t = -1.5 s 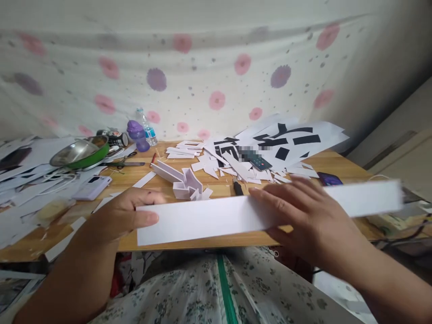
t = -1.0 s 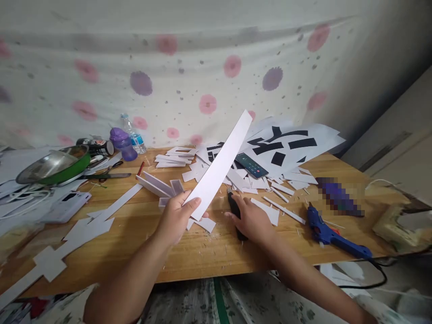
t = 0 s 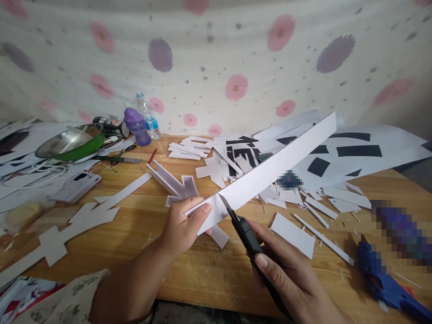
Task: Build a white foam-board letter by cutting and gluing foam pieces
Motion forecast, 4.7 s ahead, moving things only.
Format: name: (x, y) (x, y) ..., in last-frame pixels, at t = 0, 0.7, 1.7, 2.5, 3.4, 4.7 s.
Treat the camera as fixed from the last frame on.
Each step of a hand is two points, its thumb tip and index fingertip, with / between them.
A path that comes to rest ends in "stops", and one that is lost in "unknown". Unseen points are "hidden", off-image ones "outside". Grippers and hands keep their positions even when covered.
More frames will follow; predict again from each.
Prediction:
long white foam-board strip: (270, 171) (272, 172) (260, 171) (267, 159) (297, 188) (229, 153)
small white foam-board square: hidden hidden hidden hidden (197, 221) (173, 186)
black utility knife: (253, 248) (253, 246) (258, 253) (260, 242) stops
left hand: (212, 204)/(211, 219) (210, 203)/(211, 218) (206, 201)/(209, 211) (200, 196)/(202, 188) (193, 205)/(202, 205) (164, 175)/(169, 177)
right hand: (257, 260)/(248, 222) (256, 256)/(246, 219) (264, 268)/(247, 233) (274, 217)/(278, 194) (262, 220)/(254, 179) (228, 159)/(222, 145)

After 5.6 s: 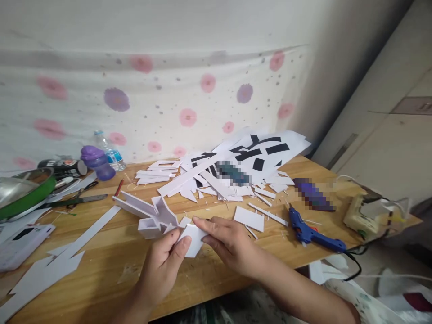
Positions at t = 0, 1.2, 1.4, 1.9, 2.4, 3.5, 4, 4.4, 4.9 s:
small white foam-board square: (192, 239) (255, 246) (240, 256) (211, 267) (207, 265) (202, 252) (203, 247) (198, 246) (202, 255)
black utility knife: (222, 230) (222, 230) (222, 230) (222, 230) (222, 230) (222, 230) (216, 229) (240, 229) (228, 261)
left hand: (194, 241)/(194, 242) (270, 249)/(267, 233) (249, 257)/(249, 240) (221, 274)/(223, 251) (211, 273)/(217, 249) (192, 239)/(211, 249) (201, 261)/(208, 233) (202, 256)/(201, 232) (210, 271)/(206, 237)
right hand: (206, 239)/(191, 219) (266, 255)/(259, 227) (251, 266)/(246, 236) (230, 277)/(223, 249) (227, 268)/(217, 245) (214, 247)/(205, 236) (222, 236)/(216, 222) (241, 237)/(231, 224) (224, 274)/(228, 266)

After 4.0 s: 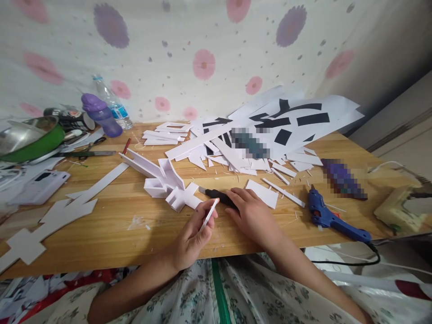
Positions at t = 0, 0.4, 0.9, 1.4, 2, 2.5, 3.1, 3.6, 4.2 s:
small white foam-board square: (209, 215) (204, 213) (208, 223) (208, 226) (209, 229) (209, 231) (208, 228) (203, 224) (214, 237)
black utility knife: (224, 199) (253, 204) (236, 233) (235, 237) (238, 231) (239, 226) (242, 203) (235, 201) (247, 206)
left hand: (206, 228)/(216, 202) (208, 224)/(209, 200) (215, 239)/(213, 206) (215, 245)/(215, 208) (217, 250)/(217, 211) (216, 254)/(217, 212) (210, 251)/(214, 212) (193, 213)/(214, 206) (216, 231)/(222, 224)
right hand: (229, 207)/(225, 193) (253, 212)/(244, 197) (231, 247)/(233, 235) (230, 250)/(236, 239) (232, 243)/(238, 234) (232, 236)/(243, 231) (234, 206)/(247, 208) (240, 208)/(238, 194) (241, 245)/(231, 227)

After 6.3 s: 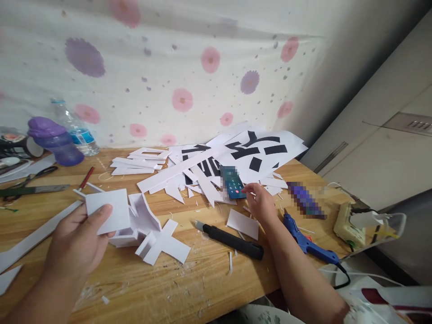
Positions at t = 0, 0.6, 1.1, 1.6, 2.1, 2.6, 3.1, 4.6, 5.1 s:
right hand: (250, 194)/(243, 191) (230, 199)/(237, 182) (245, 196)/(239, 196) (248, 196)/(244, 192) (243, 202)/(236, 201) (240, 199)/(232, 191) (237, 197)/(231, 190) (240, 188)/(232, 185) (240, 187)/(233, 187)

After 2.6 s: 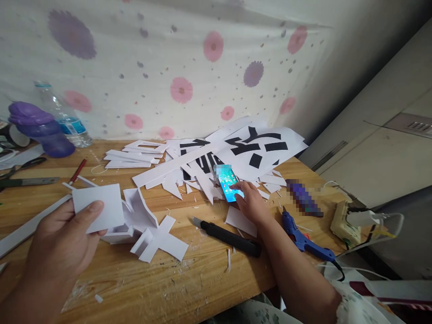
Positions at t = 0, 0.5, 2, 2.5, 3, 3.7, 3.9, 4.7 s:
right hand: (240, 195)/(232, 188) (237, 194)/(231, 187) (240, 185)/(232, 181) (240, 184)/(233, 183) (238, 176)/(232, 171) (237, 171)/(235, 178) (237, 181)/(232, 179) (240, 180)/(237, 179)

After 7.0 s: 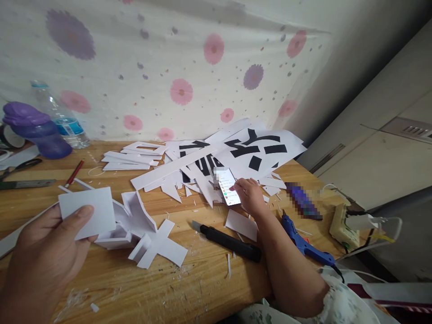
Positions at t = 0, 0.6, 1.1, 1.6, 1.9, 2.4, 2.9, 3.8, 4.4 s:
small white foam-board square: (88, 212) (90, 212) (86, 213) (138, 276) (169, 312) (176, 294) (170, 253) (165, 256) (164, 259)
right hand: (237, 184)/(232, 191) (249, 194)/(243, 198) (253, 198)/(248, 199) (228, 243)/(228, 233) (191, 323)/(186, 273) (188, 288)/(184, 279) (179, 255)/(179, 255) (176, 259)/(166, 249) (176, 261)/(168, 248)

